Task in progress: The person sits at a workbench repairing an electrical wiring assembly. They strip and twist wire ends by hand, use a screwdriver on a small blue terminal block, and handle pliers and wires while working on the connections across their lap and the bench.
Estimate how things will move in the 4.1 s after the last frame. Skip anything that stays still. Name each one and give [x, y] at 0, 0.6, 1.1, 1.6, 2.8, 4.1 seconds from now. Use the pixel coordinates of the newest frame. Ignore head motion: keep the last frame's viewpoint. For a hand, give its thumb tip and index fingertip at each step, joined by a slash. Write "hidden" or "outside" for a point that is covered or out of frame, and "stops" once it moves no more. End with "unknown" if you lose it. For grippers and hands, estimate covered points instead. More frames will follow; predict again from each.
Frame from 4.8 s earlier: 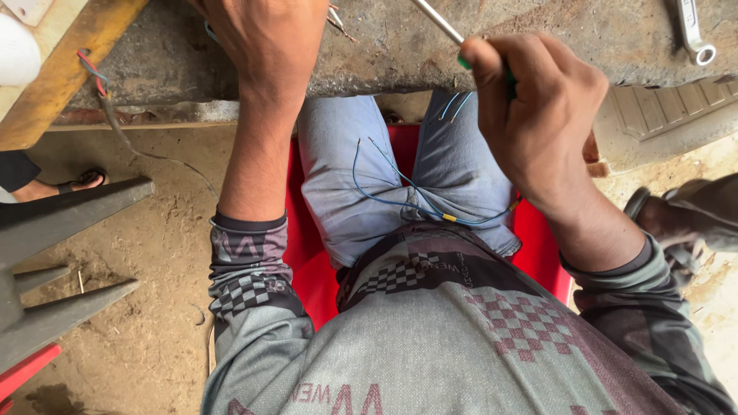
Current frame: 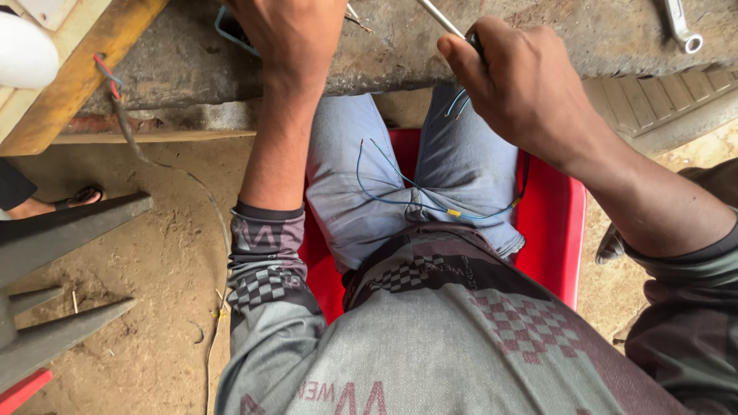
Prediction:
small blue box of nuts and washers: [240, 25] [240, 25] [240, 25] [240, 25] [264, 44] [234, 50]

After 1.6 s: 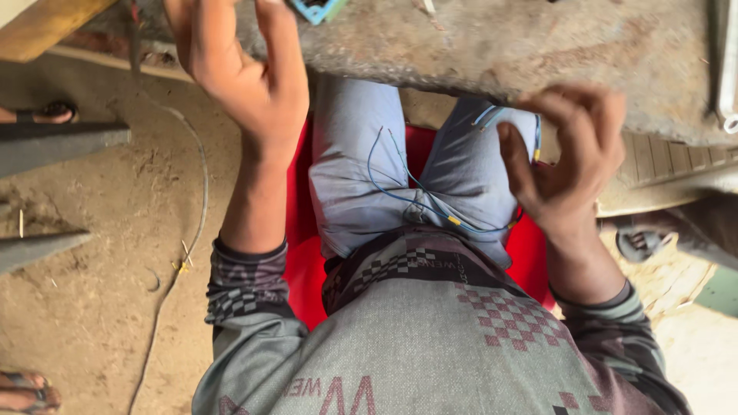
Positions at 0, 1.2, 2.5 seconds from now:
small blue box of nuts and washers: [315, 6] [313, 15] [277, 10]
left hand: [269, 5]/[257, 0] [337, 34]/outside unknown
right hand: [509, 124]/[534, 104] [442, 98]/[450, 80] [441, 26]/[461, 29]

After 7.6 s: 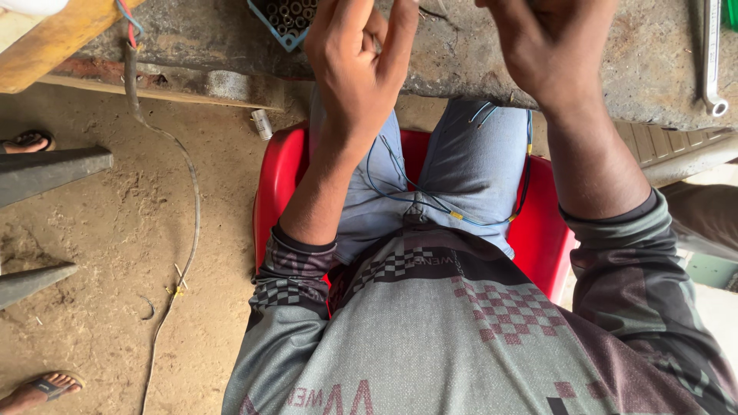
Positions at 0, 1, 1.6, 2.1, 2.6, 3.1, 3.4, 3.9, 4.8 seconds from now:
dark grey insulated cable: hidden [447, 24] [475, 17] [467, 22] [459, 26] [476, 14] [464, 15] [463, 21] [462, 33]
left hand: outside [434, 28]/[434, 13] [455, 31]/[459, 3] [455, 26]/[470, 7] [447, 48]/[442, 27] [446, 30]/[456, 2] [440, 15]/outside [460, 29]/[459, 9] [445, 16]/[457, 35]

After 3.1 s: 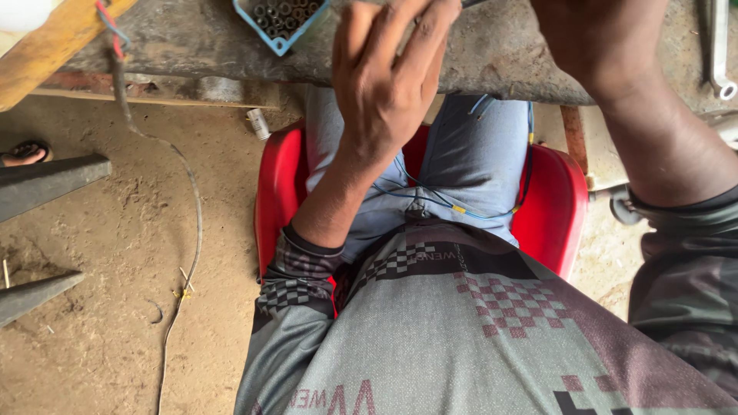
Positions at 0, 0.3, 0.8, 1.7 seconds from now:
dark grey insulated cable: [472, 2] [460, 4] [459, 10] [458, 22]
left hand: [442, 20]/outside [435, 4]/outside [456, 18]/outside [439, 5]/[453, 25]
right hand: outside/[528, 2] [519, 3]/[514, 8] [482, 2]/outside [468, 30]/[479, 58]

